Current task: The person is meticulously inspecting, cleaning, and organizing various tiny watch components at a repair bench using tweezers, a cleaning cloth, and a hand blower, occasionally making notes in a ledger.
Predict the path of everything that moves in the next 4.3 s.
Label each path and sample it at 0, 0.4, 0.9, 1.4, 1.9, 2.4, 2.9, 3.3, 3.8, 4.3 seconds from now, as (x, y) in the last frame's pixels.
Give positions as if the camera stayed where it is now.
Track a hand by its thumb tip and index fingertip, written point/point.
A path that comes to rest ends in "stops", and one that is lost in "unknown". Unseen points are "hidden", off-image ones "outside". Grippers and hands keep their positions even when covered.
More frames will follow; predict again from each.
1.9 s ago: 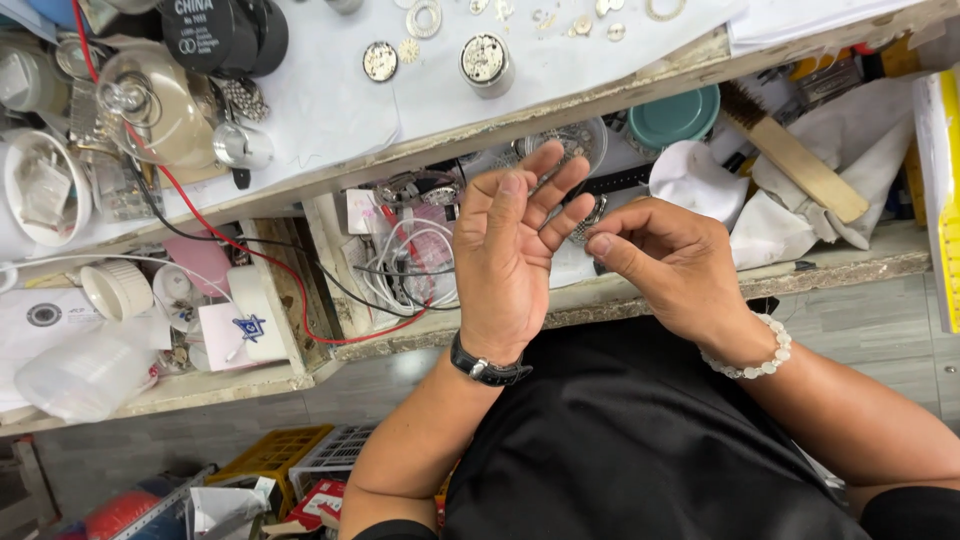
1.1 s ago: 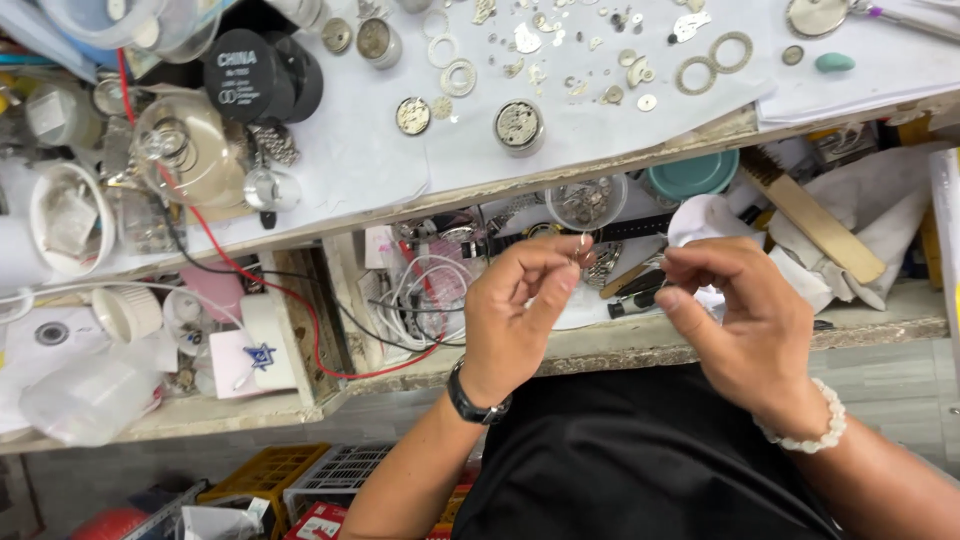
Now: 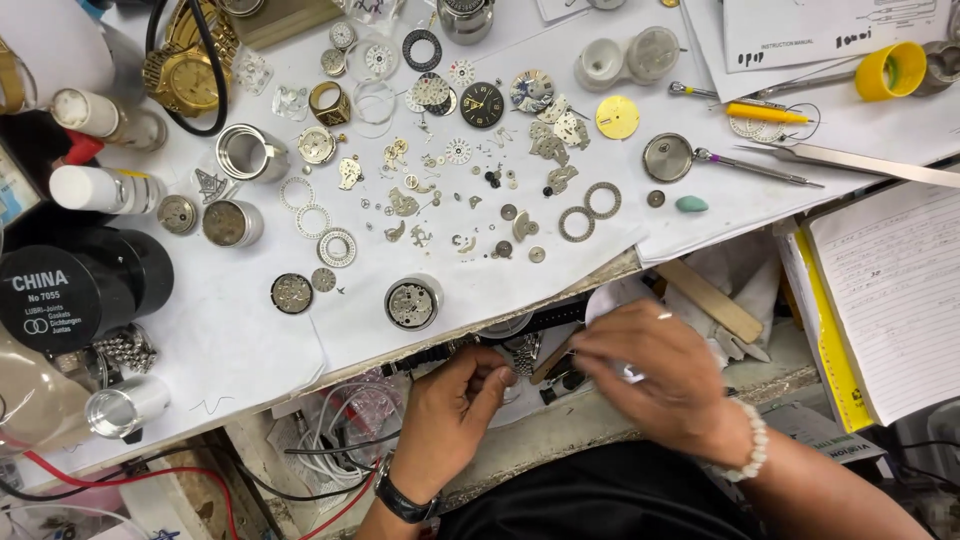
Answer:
steel tweezers: (855, 162) (855, 162) (884, 145) (773, 266) (670, 379) (750, 324) (654, 354) (635, 372) (651, 348) (746, 313)
small round watch gear: (537, 253) (537, 253) (537, 253) (537, 253) (537, 253) (537, 253) (537, 253) (537, 253) (559, 256) (573, 246)
thin coiled mainspring: (511, 390) (501, 392) (488, 395) (444, 381) (389, 363) (319, 341) stops
left hand: (504, 375)/(506, 373) (479, 389)/(479, 383) (484, 403)/(486, 395) (340, 426)/(330, 415) (308, 361)/(306, 351) (387, 443)/(340, 450) (472, 409)/(435, 407) (475, 400)/(440, 403) (475, 395)/(444, 403) (482, 402)/(448, 407)
right hand: (582, 360)/(583, 344) (895, 184)/(909, 146) (891, 157)/(896, 137) (756, 357)/(736, 352) (695, 380)/(672, 341) (856, 360)/(843, 328) (665, 354)/(685, 335) (626, 350)/(623, 337) (651, 326)/(657, 327) (693, 283)/(698, 269)

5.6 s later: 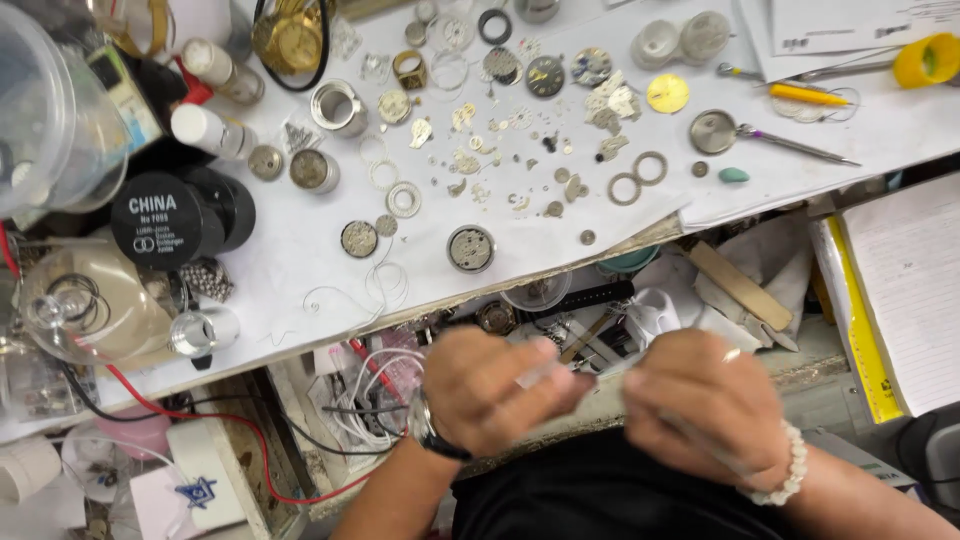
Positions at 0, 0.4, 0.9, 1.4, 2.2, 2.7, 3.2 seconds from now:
steel tweezers: (687, 430) (562, 444) (545, 445) (524, 444) (534, 397) (284, 279) outside
white cleaning cloth: (667, 318) (667, 318) (695, 316) (783, 217) hidden hidden (725, 346)
left hand: (581, 375)/(553, 368) (583, 409)/(588, 385) (566, 416)/(576, 376) (535, 396)/(542, 373) (501, 409)/(515, 389) (191, 359)/(19, 331) (96, 176)/outside
right hand: (637, 396)/(636, 378) (630, 411)/(638, 373) (708, 319)/(705, 310) (728, 262)/(754, 286) (609, 336)/(604, 325) (578, 454)/(570, 431) (202, 232)/(161, 174)

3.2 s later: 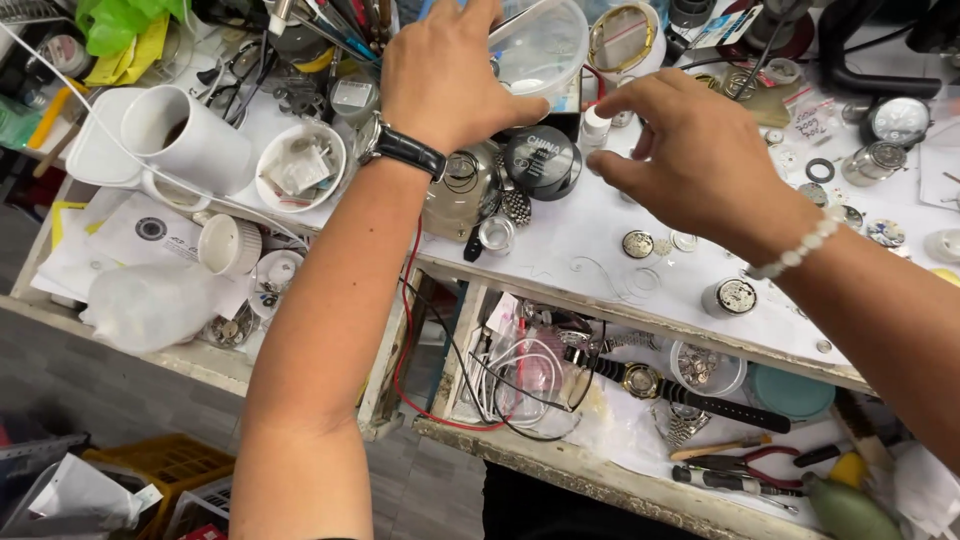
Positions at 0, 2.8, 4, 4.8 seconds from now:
steel tweezers: (514, 23) hidden hidden outside
clear round lid: hidden (599, 155) (565, 156) (565, 156)
left hand: (540, 102)/(494, 31) (532, 136)/(485, 64) unknown
right hand: (597, 163)/(603, 120) (568, 207)/(595, 116) (809, 287)/(882, 210) unknown

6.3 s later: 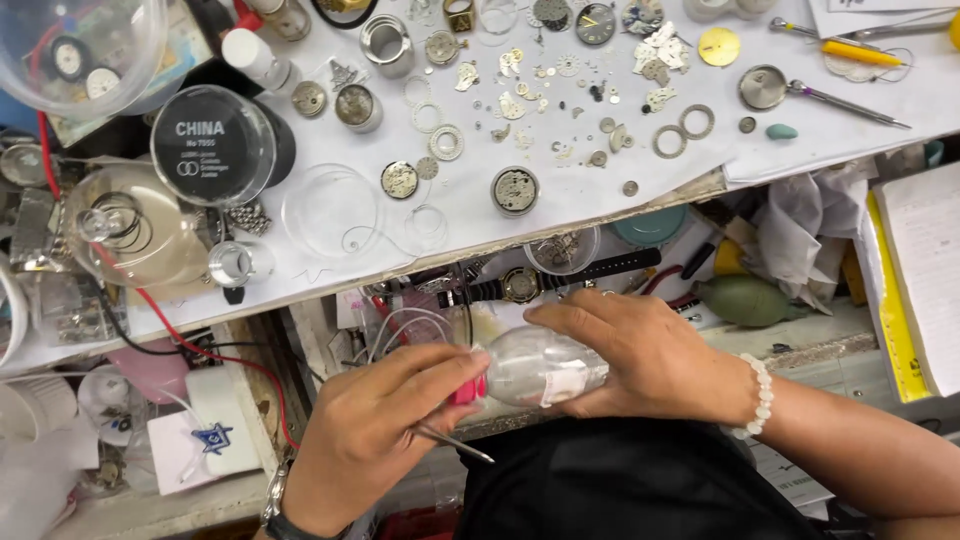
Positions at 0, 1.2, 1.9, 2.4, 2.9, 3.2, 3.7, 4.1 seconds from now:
steel tweezers: (450, 441) (448, 365) (423, 378) (367, 356) (230, 341) (214, 361) (227, 360) (229, 357)
clear plastic bottle: (547, 368) (548, 339) (517, 344) (482, 353) (448, 335) (452, 269) (440, 264) (441, 264)
pink bottle cap: (470, 386) (440, 356) (416, 361) (344, 351) (272, 341) (246, 352) (253, 352) (254, 348)
left hand: (492, 425)/(480, 350) (466, 376)/(424, 373) (442, 393)/(434, 320) (389, 362)/(392, 322) (280, 337)/(299, 307) (252, 348)/(267, 314) (256, 351)/(271, 312) (253, 350)/(275, 306)
right hand: (543, 405)/(533, 309) (539, 370)/(531, 293) (521, 369)/(514, 290) (506, 392)/(497, 284) (462, 386)/(447, 283) (461, 334)/(463, 202) (447, 326)/(451, 190) (448, 328)/(454, 192)

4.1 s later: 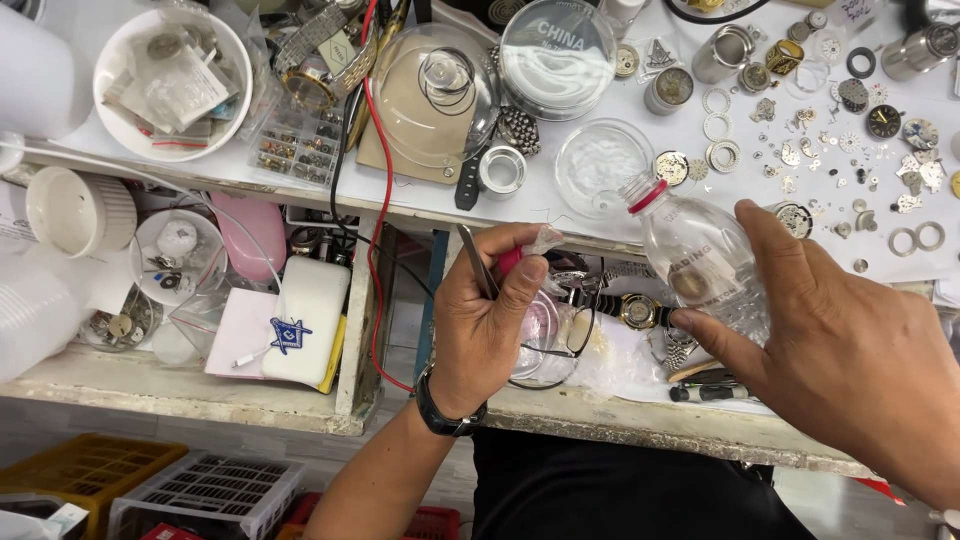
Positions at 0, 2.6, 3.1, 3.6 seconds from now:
clear plastic bottle: (705, 262) (934, 538) outside (859, 476)
pink bottle cap: (510, 264) hidden hidden (740, 397)
right hand: (687, 323)/(755, 205) outside/(866, 478) outside/(910, 417) outside

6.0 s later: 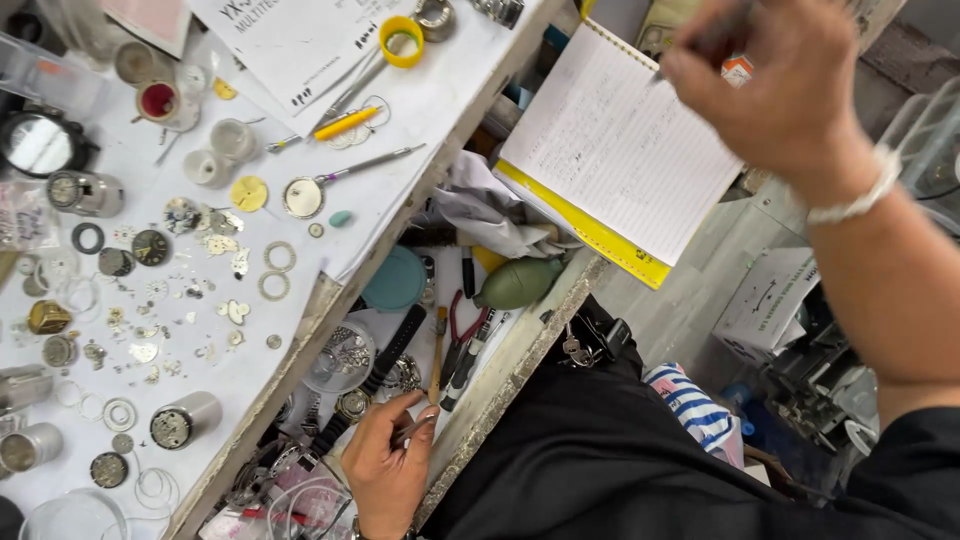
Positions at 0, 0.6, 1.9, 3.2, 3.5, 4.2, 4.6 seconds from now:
steel tweezers: (408, 429) (408, 425) (410, 421) (411, 414) (418, 406) (313, 510) (351, 485)
black ballpoint pen: (705, 42) (788, 159) (770, 163) (802, 125) (646, 118) hidden hidden
left hand: (435, 415)/(419, 396) (434, 416)/(419, 399) (438, 412)/(424, 398) (438, 417)/(423, 394) (415, 418)/(418, 398) outside/(321, 508) outside
right hand: (683, 64)/(683, 71) (693, 151)/(681, 151) (684, 153)/(675, 154) (724, 129)/(705, 152) (662, 149)/(671, 138) (484, 342)/(452, 302) (334, 511)/(348, 505)

